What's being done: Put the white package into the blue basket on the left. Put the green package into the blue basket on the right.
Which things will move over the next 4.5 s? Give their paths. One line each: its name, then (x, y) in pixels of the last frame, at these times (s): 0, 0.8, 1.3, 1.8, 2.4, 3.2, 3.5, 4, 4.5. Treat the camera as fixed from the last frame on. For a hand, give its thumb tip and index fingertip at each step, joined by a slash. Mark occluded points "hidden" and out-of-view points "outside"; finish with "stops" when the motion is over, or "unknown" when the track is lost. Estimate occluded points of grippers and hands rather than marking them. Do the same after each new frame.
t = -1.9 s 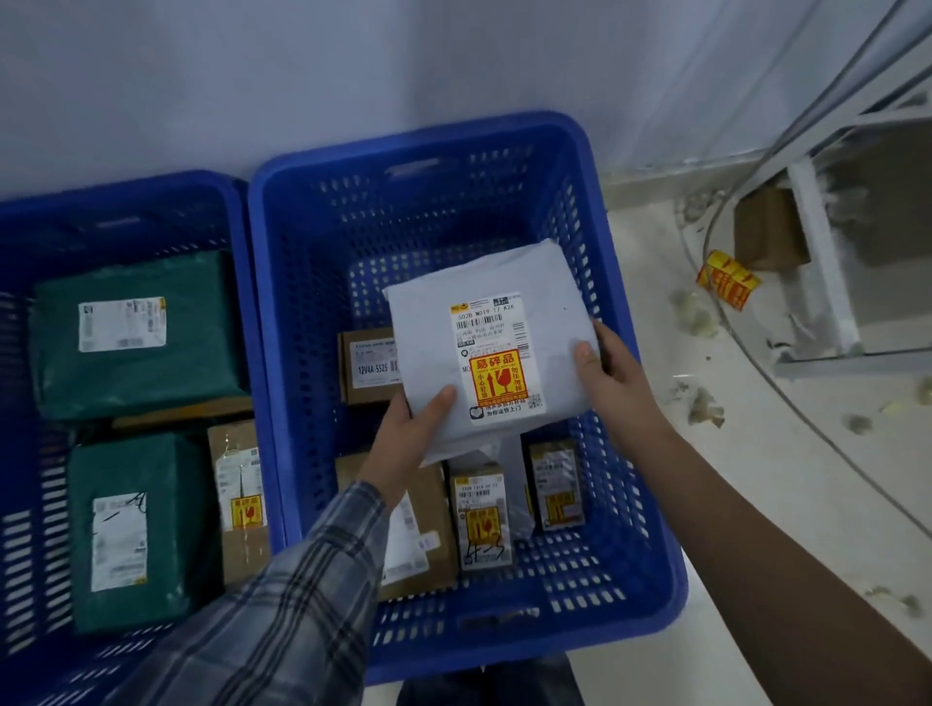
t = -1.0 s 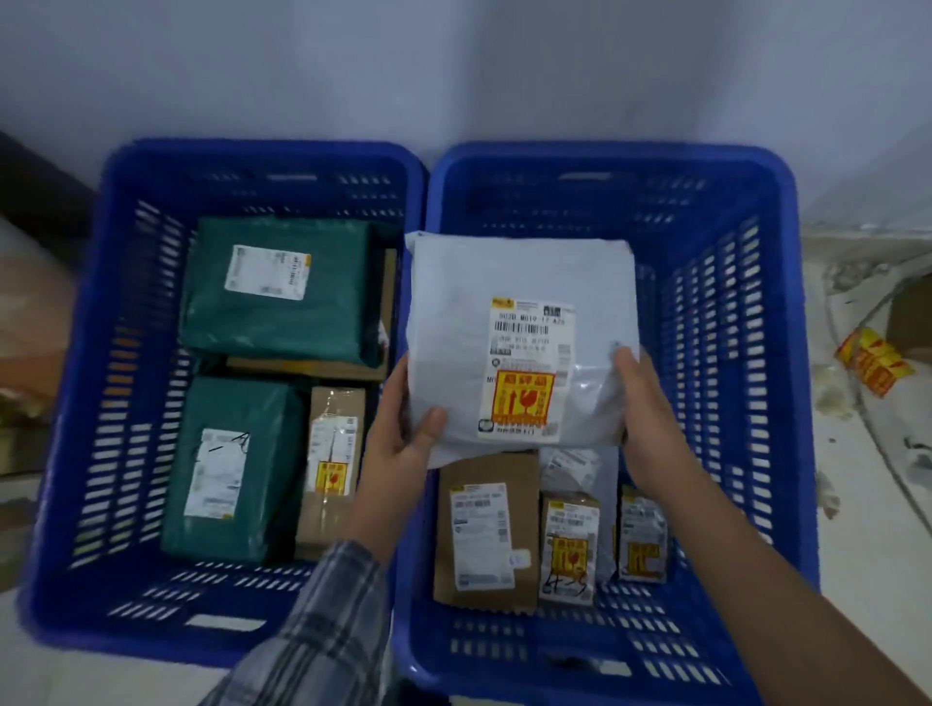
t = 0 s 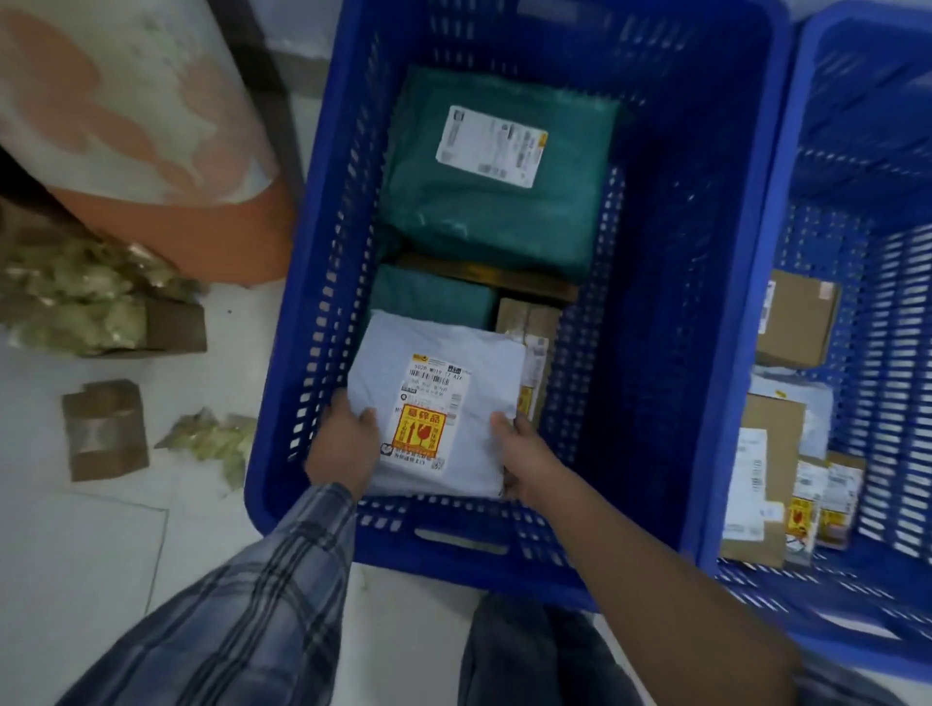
white plastic mailer package: (434, 408) (414, 416) (429, 414) stops
left hand: (366, 412)/(347, 397) (481, 452)/(450, 421) (874, 556)/(842, 522) outside outside outside outside outside outside
right hand: (495, 409)/(499, 410) (605, 451)/(585, 452) outside outside outside outside outside outside outside

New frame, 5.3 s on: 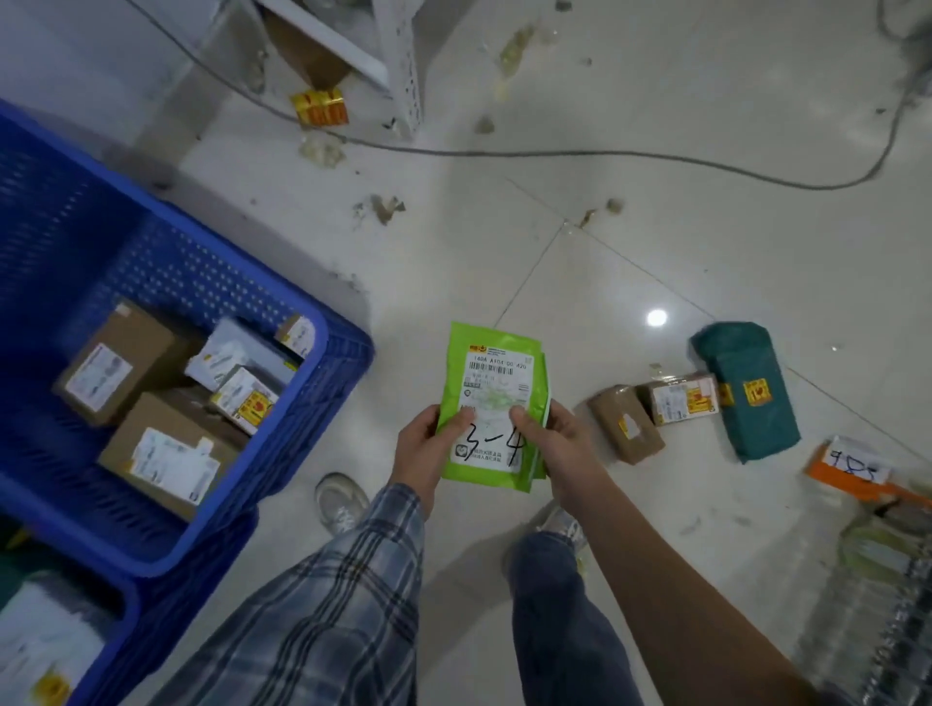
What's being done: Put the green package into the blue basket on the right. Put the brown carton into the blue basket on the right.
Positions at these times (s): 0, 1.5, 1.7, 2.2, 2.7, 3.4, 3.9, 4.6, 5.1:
lime green mailer pouch: (494, 406) (158, 471) (154, 472) (160, 466) stops
brown carton with white label: (625, 424) (625, 424) (625, 424) (625, 424) (625, 424) (625, 424) (625, 424) (636, 426) (671, 406)
left hand: (473, 414)/(475, 410) (193, 491)/(179, 487) (187, 479)/(152, 453) (179, 473)/(183, 465) (385, 411)/(381, 417) (615, 424)/(593, 427) (604, 397)/(588, 393) (640, 391)/(624, 393) (710, 382)/(644, 357)
right hand: (509, 413)/(507, 402) (172, 467)/(198, 451) (188, 455)/(205, 449) (247, 417)/(248, 426) (515, 459)/(509, 467) (667, 513)/(658, 517) (666, 469)/(661, 474) (680, 446)/(659, 456) (683, 417)/(700, 440)

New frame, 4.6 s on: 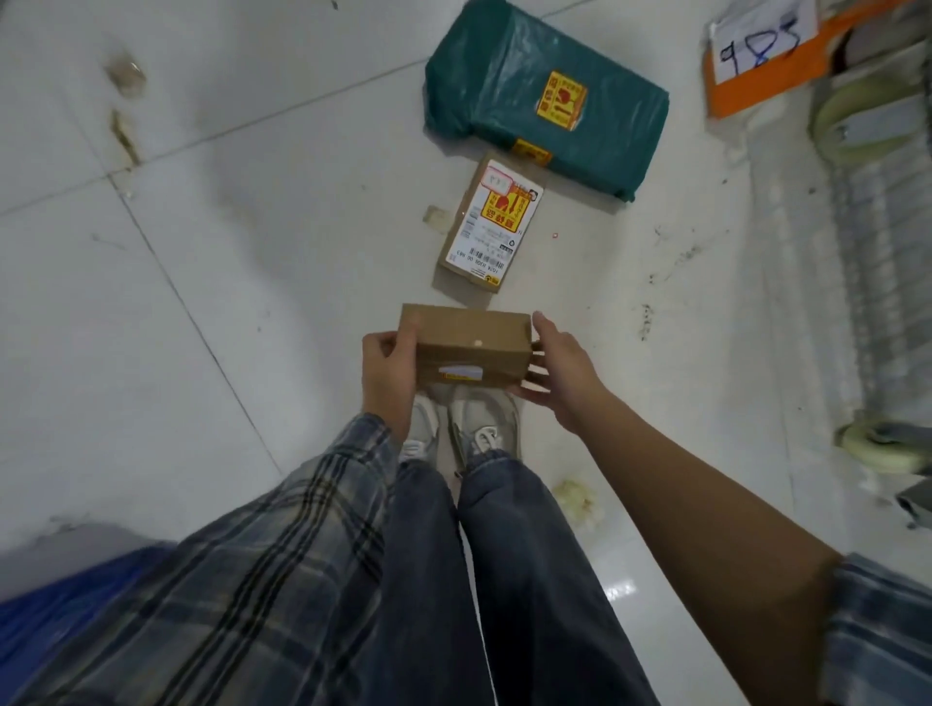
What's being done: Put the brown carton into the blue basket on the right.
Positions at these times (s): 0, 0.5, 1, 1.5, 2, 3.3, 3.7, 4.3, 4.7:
brown carton with white label: (466, 345) (427, 359) (352, 362) (145, 384) (26, 684) outside outside outside outside
left hand: (412, 320)/(407, 334) (410, 301)/(330, 326) (322, 365)/(322, 328) (92, 537)/(97, 475) outside/(18, 689) outside outside/(61, 696) outside outside
right hand: (531, 316)/(526, 341) (431, 408)/(516, 348) (383, 412)/(385, 409) (217, 464)/(296, 354) outside/(25, 607) outside outside/(12, 677) outside/(82, 649) outside

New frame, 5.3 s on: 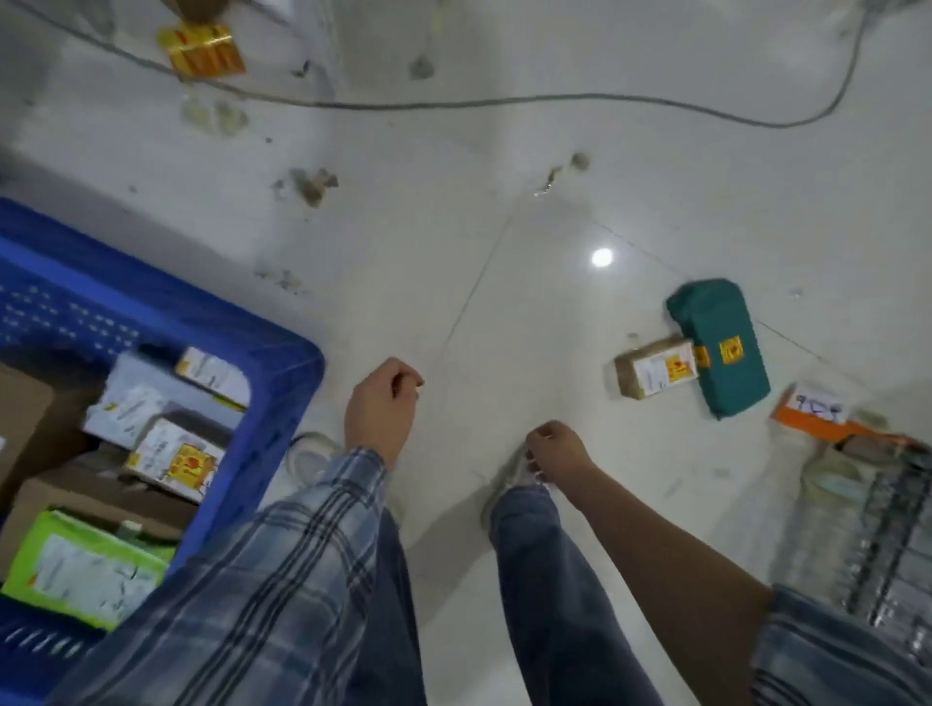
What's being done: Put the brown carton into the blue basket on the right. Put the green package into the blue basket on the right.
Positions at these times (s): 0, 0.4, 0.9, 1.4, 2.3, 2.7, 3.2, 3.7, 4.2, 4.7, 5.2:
brown carton with yellow fragile sticker: (658, 368) (658, 368) (658, 368) (661, 368) (690, 349) (615, 357) (326, 406) (87, 458) (153, 486) (159, 474) (153, 468)
left hand: (397, 383)/(416, 388) (531, 424)/(539, 435) (633, 364)/(623, 355) (656, 380)/(631, 360) (723, 273)/(664, 253) (621, 353)/(590, 341) (304, 430)/(290, 396) (53, 485)/(66, 468) (134, 533)/(123, 520) (151, 512)/(132, 514) (142, 413)/(150, 409)
right hand: (529, 440)/(528, 445) (704, 466)/(697, 469) (672, 419)/(662, 416) (659, 388)/(641, 382) (734, 327)/(704, 332) (657, 342)/(632, 344) (360, 389)/(352, 357) (75, 444)/(97, 411) (154, 471)/(157, 443) (189, 466)/(200, 435) (327, 386)/(319, 384)

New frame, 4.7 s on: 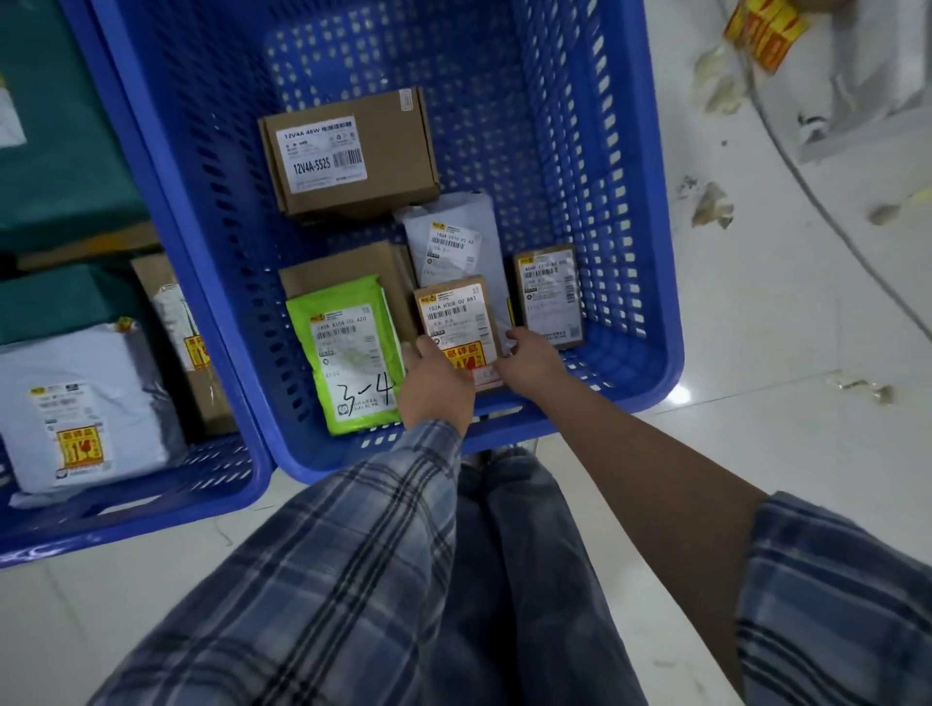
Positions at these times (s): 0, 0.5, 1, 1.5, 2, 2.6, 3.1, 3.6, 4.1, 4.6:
long dark green package: (821, 614) (821, 614) (821, 614) (821, 614) (821, 614) (814, 618) (869, 663) outside outside (890, 610)
left hand: (453, 369)/(425, 349) (627, 352)/(615, 344) (708, 565)/(700, 576) outside (895, 603)/(877, 583) (856, 620)/(835, 586) (871, 685)/(905, 674) outside outside outside/(899, 476)
right hand: (495, 358)/(505, 333) (727, 455)/(725, 448) (818, 684)/(809, 680) outside outside (789, 649)/(770, 648) outside/(819, 705) outside outside outside/(897, 597)

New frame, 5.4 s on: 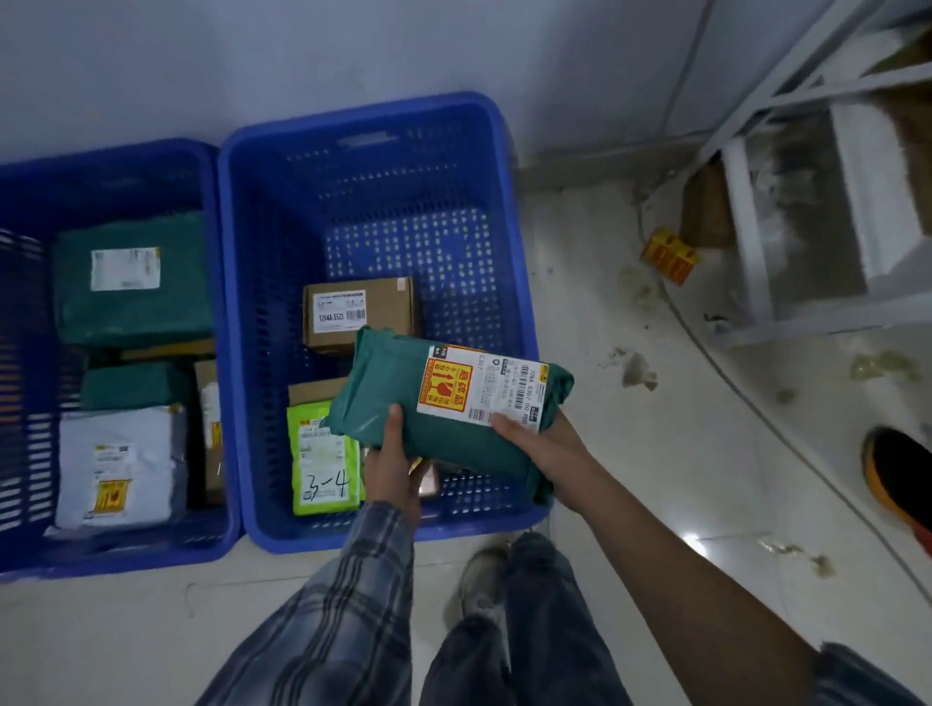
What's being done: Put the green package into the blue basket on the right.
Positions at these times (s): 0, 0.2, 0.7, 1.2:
long dark green package: (450, 406) (414, 375) (363, 307) (358, 314)
left hand: (397, 406)/(400, 414) (376, 392)/(385, 396) (340, 327)/(341, 327) (312, 342)/(319, 342)
right hand: (487, 416)/(503, 392) (451, 373)/(460, 360) (409, 309)/(421, 305) (395, 338)/(415, 309)

